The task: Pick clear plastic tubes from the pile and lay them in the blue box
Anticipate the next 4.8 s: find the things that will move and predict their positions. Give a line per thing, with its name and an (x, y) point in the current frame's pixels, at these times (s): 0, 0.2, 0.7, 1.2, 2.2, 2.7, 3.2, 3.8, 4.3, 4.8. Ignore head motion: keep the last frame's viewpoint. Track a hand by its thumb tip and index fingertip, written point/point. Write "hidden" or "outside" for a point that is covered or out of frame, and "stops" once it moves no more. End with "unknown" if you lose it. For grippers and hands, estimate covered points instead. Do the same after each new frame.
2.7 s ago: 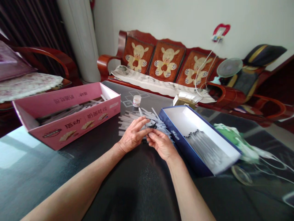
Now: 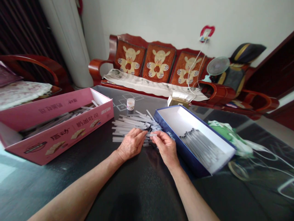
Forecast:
clear plastic tube: (149, 134) (150, 135) (150, 137) (170, 130) hidden hidden hidden hidden hidden hidden
left hand: (144, 138)/(149, 132) (144, 138)/(149, 135) (145, 139)/(150, 136) (143, 138)/(151, 129) (139, 136)/(146, 128) (139, 136)/(146, 128) (143, 139)/(147, 134) (142, 135)/(144, 130) (143, 136)/(145, 130) (127, 123)/(129, 119)
right hand: (154, 136)/(153, 134) (154, 137)/(154, 135) (152, 139)/(152, 138) (178, 135)/(174, 134) (180, 146)/(179, 148) (169, 154)/(166, 152) (157, 141)/(157, 134) (148, 133)/(146, 132) (156, 134)/(153, 132) (144, 142)/(142, 141)

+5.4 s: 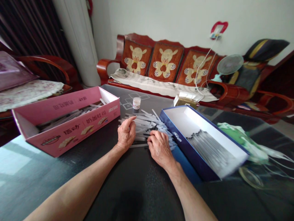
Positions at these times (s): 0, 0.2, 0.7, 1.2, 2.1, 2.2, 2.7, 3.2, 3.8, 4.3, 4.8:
clear plastic tube: hidden hidden (136, 122) (140, 132) (130, 119) (130, 119) (143, 127) (148, 130) (150, 129) (149, 131) (148, 130)
thin pen refill: hidden hidden hidden hidden (138, 139) (151, 133) (167, 128) (163, 130) (159, 127) hidden hidden
left hand: (133, 123)/(136, 118) (133, 122)/(135, 118) (136, 122)/(138, 118) (138, 117)/(139, 113) (132, 120)/(134, 116) (132, 120)/(134, 116) (144, 130)/(146, 126) (148, 135)/(151, 129) (148, 135)/(153, 127) (145, 134)/(152, 128) (145, 133)/(150, 126)
right hand: (150, 141)/(148, 141) (145, 146)/(145, 143) (155, 135)/(155, 133) (151, 137)/(148, 136) (146, 140)/(144, 141) (153, 136)/(149, 135) (164, 128)/(161, 126) (157, 131)/(153, 131) (163, 127)/(163, 128) (159, 138)/(157, 138) (152, 153)/(149, 154)

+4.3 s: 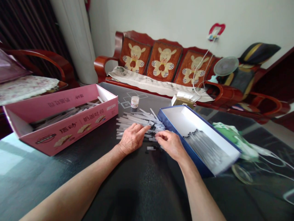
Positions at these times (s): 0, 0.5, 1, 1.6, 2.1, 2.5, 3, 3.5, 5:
clear plastic tube: (147, 130) (146, 129) (148, 129) (149, 130) (149, 131) (150, 132) (151, 133) (151, 133) (135, 118)
left hand: (143, 132)/(150, 127) (143, 132)/(148, 125) (146, 133)/(149, 129) (147, 136)/(151, 131) (148, 136)/(151, 133) (149, 137)/(152, 134) (149, 138)/(152, 135) (149, 138)/(152, 136) (137, 119)/(140, 118)
right hand: (157, 136)/(155, 137) (150, 152)/(147, 153) (154, 132)/(154, 129) (151, 133)/(151, 130) (152, 133)/(151, 135) (154, 135)/(152, 136) (153, 134)/(152, 141) (155, 133)/(153, 142) (149, 144)/(149, 145)

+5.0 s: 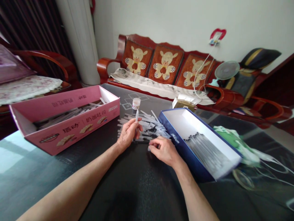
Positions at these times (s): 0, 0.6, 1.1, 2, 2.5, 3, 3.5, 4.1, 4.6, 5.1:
clear plastic tube: (137, 120) (155, 132) (155, 133) (151, 133) (154, 130) (192, 128) hidden hidden hidden hidden
clear plastic tube: hidden hidden hidden hidden hidden hidden hidden hidden (131, 120) (139, 126)
small translucent pen cap: (150, 148) (162, 130) (159, 131) (155, 132) hidden hidden hidden hidden hidden hidden
left hand: (139, 121)/(142, 120) (150, 137)/(154, 130) (150, 139)/(155, 132) (149, 138)/(150, 134) (148, 138)/(150, 124) (147, 137)/(151, 123) (144, 134)/(150, 124) (134, 123)/(136, 116) (131, 121)/(132, 117) (142, 126)/(144, 127)
right hand: (150, 146)/(149, 147) (164, 130)/(164, 127) (161, 131)/(161, 129) (157, 132)/(157, 129) (156, 136)/(154, 127) (203, 137)/(199, 135) (197, 154)/(195, 156) (178, 139)/(177, 140) (145, 137)/(143, 137) (152, 140)/(150, 140)

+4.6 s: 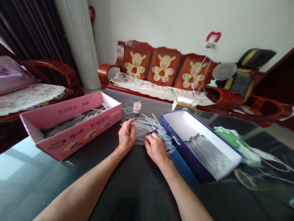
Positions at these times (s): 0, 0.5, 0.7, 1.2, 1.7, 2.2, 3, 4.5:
clear plastic tube: (133, 124) (141, 129) (138, 126) (131, 123) (134, 125) (138, 128) (145, 129) (152, 133)
thin pen refill: hidden hidden hidden hidden (143, 147) (143, 147) (158, 123) (158, 132)
left hand: (133, 125)/(134, 121) (144, 129)/(146, 130) (141, 126)/(143, 127) (131, 126)/(131, 119) (137, 126)/(137, 121) (140, 128)/(140, 124) (146, 132)/(147, 127) (151, 140)/(154, 132)
right hand: (147, 140)/(145, 140) (153, 143)/(152, 143) (163, 139)/(161, 139) (167, 141)/(164, 141) (150, 148)/(149, 148) (149, 147)/(147, 147) (163, 134)/(162, 129) (165, 132)/(165, 133)

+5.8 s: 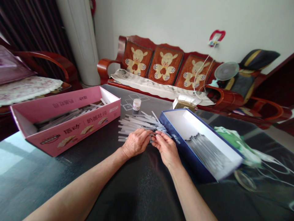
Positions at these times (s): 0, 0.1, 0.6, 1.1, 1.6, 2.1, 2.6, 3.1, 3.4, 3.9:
clear plastic tube: (151, 133) (151, 133) (151, 135) (151, 135) (152, 136) (153, 136) (153, 137) (153, 138) (153, 138) (143, 127)
left hand: (149, 137)/(152, 133) (150, 137)/(153, 133) (150, 139)/(154, 134) (150, 138)/(153, 135) (152, 139)/(154, 135) (152, 140)/(155, 137) (152, 141)/(155, 138) (152, 141)/(155, 139) (152, 141)/(155, 138) (146, 126)/(148, 128)
right hand: (156, 134)/(156, 132) (156, 135)/(156, 132) (155, 136)/(155, 133) (154, 137)/(153, 134) (157, 138)/(155, 137) (157, 138)/(155, 140) (157, 137)/(155, 144) (157, 136)/(155, 146) (156, 135)/(154, 145) (149, 138)/(144, 148)

